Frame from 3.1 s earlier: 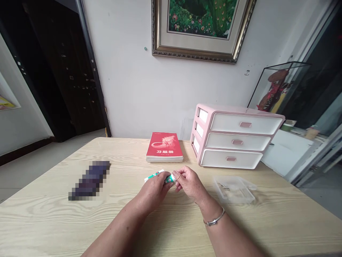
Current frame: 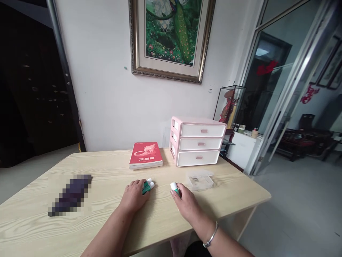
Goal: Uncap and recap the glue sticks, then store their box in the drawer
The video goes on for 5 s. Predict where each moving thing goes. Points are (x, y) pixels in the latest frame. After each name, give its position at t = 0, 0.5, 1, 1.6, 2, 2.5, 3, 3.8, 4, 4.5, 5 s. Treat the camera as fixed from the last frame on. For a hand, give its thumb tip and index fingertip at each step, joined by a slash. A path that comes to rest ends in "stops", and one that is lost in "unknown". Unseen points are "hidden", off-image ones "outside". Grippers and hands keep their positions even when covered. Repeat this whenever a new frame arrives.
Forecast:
green and white glue stick: (176, 189) (197, 189) (180, 197) (178, 193) (180, 195) (185, 191) stops
green and white glue stick: (148, 187) (149, 191) (145, 195) (145, 195) (151, 191) (150, 191) (171, 201) (181, 193) stops
green and white glue stick: (146, 183) (147, 187) (143, 190) (143, 190) (149, 186) (147, 189) (163, 205) (159, 213) (168, 212) (183, 194) (184, 201)
clear plastic box: (200, 181) (201, 182) (183, 196) (183, 197) stops
left hand: (146, 192)/(146, 183) (148, 194)/(147, 184) (171, 190)/(173, 182) (167, 190)/(169, 182) (149, 197)/(149, 189) (151, 197)/(148, 191) (179, 215)/(166, 204) (162, 206)/(164, 211) (168, 210)/(176, 211) (166, 210)/(168, 209) (163, 207)/(163, 205)
right hand: (173, 191)/(173, 190) (195, 192)/(194, 190) (177, 201)/(177, 201) (179, 192)/(173, 188) (182, 193)/(177, 189) (170, 203)/(165, 203) (170, 205)/(166, 202) (179, 206)/(174, 203) (170, 224)/(166, 211) (190, 197)/(184, 191) (195, 199)/(188, 196)

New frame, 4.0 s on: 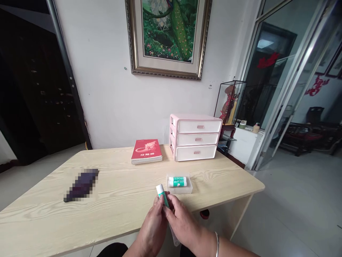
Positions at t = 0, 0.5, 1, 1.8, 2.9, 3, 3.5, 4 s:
green and white glue stick: (162, 196) (178, 183) (179, 189) stops
left hand: (163, 195)/(171, 196) (161, 196)/(164, 196) (159, 193)/(160, 192) (169, 190)/(174, 184) (172, 191)/(174, 183) (172, 193)/(172, 180) (174, 192)/(178, 173) (172, 194)/(175, 175)
right hand: (165, 206)/(162, 196) (184, 186)/(180, 181) (189, 187)/(183, 185) (190, 190)/(183, 182) (191, 191)/(183, 182) (191, 190)/(185, 183) (199, 159)/(195, 161) (195, 147)/(194, 153)

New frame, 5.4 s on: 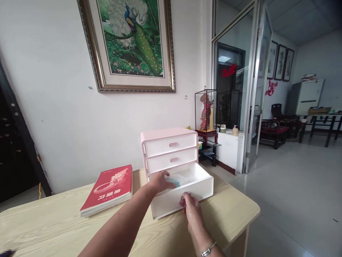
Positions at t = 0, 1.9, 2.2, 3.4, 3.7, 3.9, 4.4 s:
white drawer with pink handle: (184, 198) (174, 177) stops
left hand: (175, 187)/(169, 176) (97, 244)/(104, 246) (91, 225)/(96, 231) (15, 220)/(28, 170) outside outside outside
right hand: (185, 192)/(183, 197) (171, 179)/(172, 179) (135, 198)/(136, 200) (91, 182)/(106, 153) (84, 190)/(103, 153) (83, 194)/(107, 155) (90, 211)/(106, 167)

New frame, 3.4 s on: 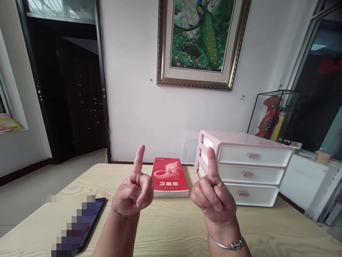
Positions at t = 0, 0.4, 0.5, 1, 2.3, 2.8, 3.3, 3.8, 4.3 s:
white drawer with pink handle: (244, 194) (244, 194) (244, 194) (244, 194) (244, 194) (244, 194) (244, 195) (245, 197) (269, 227)
left hand: (144, 195)/(143, 148) (140, 211)/(135, 150) (136, 223)/(132, 154) outside/(104, 172) (138, 226)/(147, 173) (158, 225)/(162, 213) (159, 222)/(162, 220) stops
right hand: (211, 185)/(208, 151) (228, 200)/(224, 154) (235, 208)/(225, 157) (256, 240)/(218, 171) (214, 219)/(206, 179) (222, 215)/(223, 213) (245, 194)/(242, 197) (242, 192)/(242, 197) (266, 224)/(266, 230)

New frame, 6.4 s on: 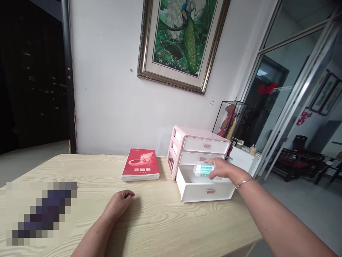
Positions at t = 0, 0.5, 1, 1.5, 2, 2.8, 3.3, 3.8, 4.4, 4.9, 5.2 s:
green and white glue stick: (206, 166) (158, 217) (157, 215) (157, 215) (157, 215) (169, 214) (169, 216) (170, 218) (171, 219) (176, 224) (176, 224)
green and white glue stick: (205, 170) (157, 225) (157, 225) (157, 225) (157, 225) (169, 220) (170, 222) (172, 224) (172, 225) (177, 231) (177, 231)
green and white glue stick: (205, 173) (156, 233) (156, 234) (156, 234) (156, 234) (172, 230) (173, 231) (176, 234) (176, 234) (181, 244) (181, 244)
clear plastic box: (205, 170) (155, 225) (159, 226) (159, 226) (159, 226) (173, 220) (173, 222) (173, 223) (174, 224) (174, 228) (177, 228)
white drawer with pink handle: (210, 191) (210, 191) (209, 190) (199, 174) stops
left hand: (129, 198)/(134, 196) (128, 199)/(132, 197) (130, 200)/(134, 199) (130, 199)/(134, 199) (141, 205)/(145, 199) (171, 235)/(169, 209) (170, 238)/(169, 211) (162, 247)/(171, 216) (162, 252)/(171, 217) (165, 210)/(167, 208) (167, 196)/(168, 202)
right hand: (212, 178)/(204, 163) (162, 254)/(158, 212) (201, 189)/(206, 190) (192, 175)/(196, 175) (184, 199)/(183, 199) (184, 221)/(183, 227) (183, 220)/(181, 226) (173, 237)/(172, 246) (170, 230)/(166, 239) (191, 240)/(185, 236) (191, 227)/(185, 223)

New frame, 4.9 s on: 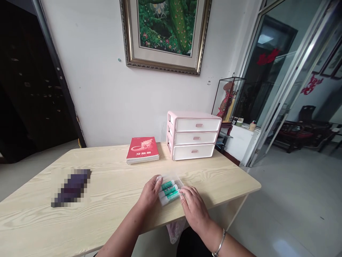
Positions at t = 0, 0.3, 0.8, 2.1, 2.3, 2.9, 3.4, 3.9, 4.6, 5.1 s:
green and white glue stick: (167, 185) (167, 185) (171, 183) (152, 175) (142, 167) (145, 169) (139, 165) stops
green and white glue stick: (169, 191) (169, 191) (172, 190) (154, 181) (144, 171) (147, 174) (145, 176) (141, 171) stops
green and white glue stick: (171, 196) (171, 196) (171, 196) (171, 196) (173, 199) (172, 197) (171, 194) (159, 194) (148, 178) (147, 178)
clear plastic box: (170, 191) (173, 191) (173, 192) (173, 193) (173, 193) (173, 193) (173, 193) (173, 193) (184, 185) (191, 178)
left hand: (162, 178)/(165, 178) (163, 168)/(166, 174) (164, 171)/(167, 174) (152, 186)/(155, 168) (143, 177)/(145, 165) (148, 179)/(147, 167) (146, 179)/(143, 169) (154, 198)/(161, 186) (144, 183)/(146, 179) (143, 183)/(145, 178)
right hand: (183, 196)/(179, 194) (184, 188)/(180, 187) (178, 191)/(175, 181) (176, 183)/(173, 175) (175, 196)/(171, 188) (175, 205)/(173, 197) (172, 198)/(170, 192) (160, 196)/(156, 190) (189, 191)/(186, 195) (197, 183)/(189, 178)

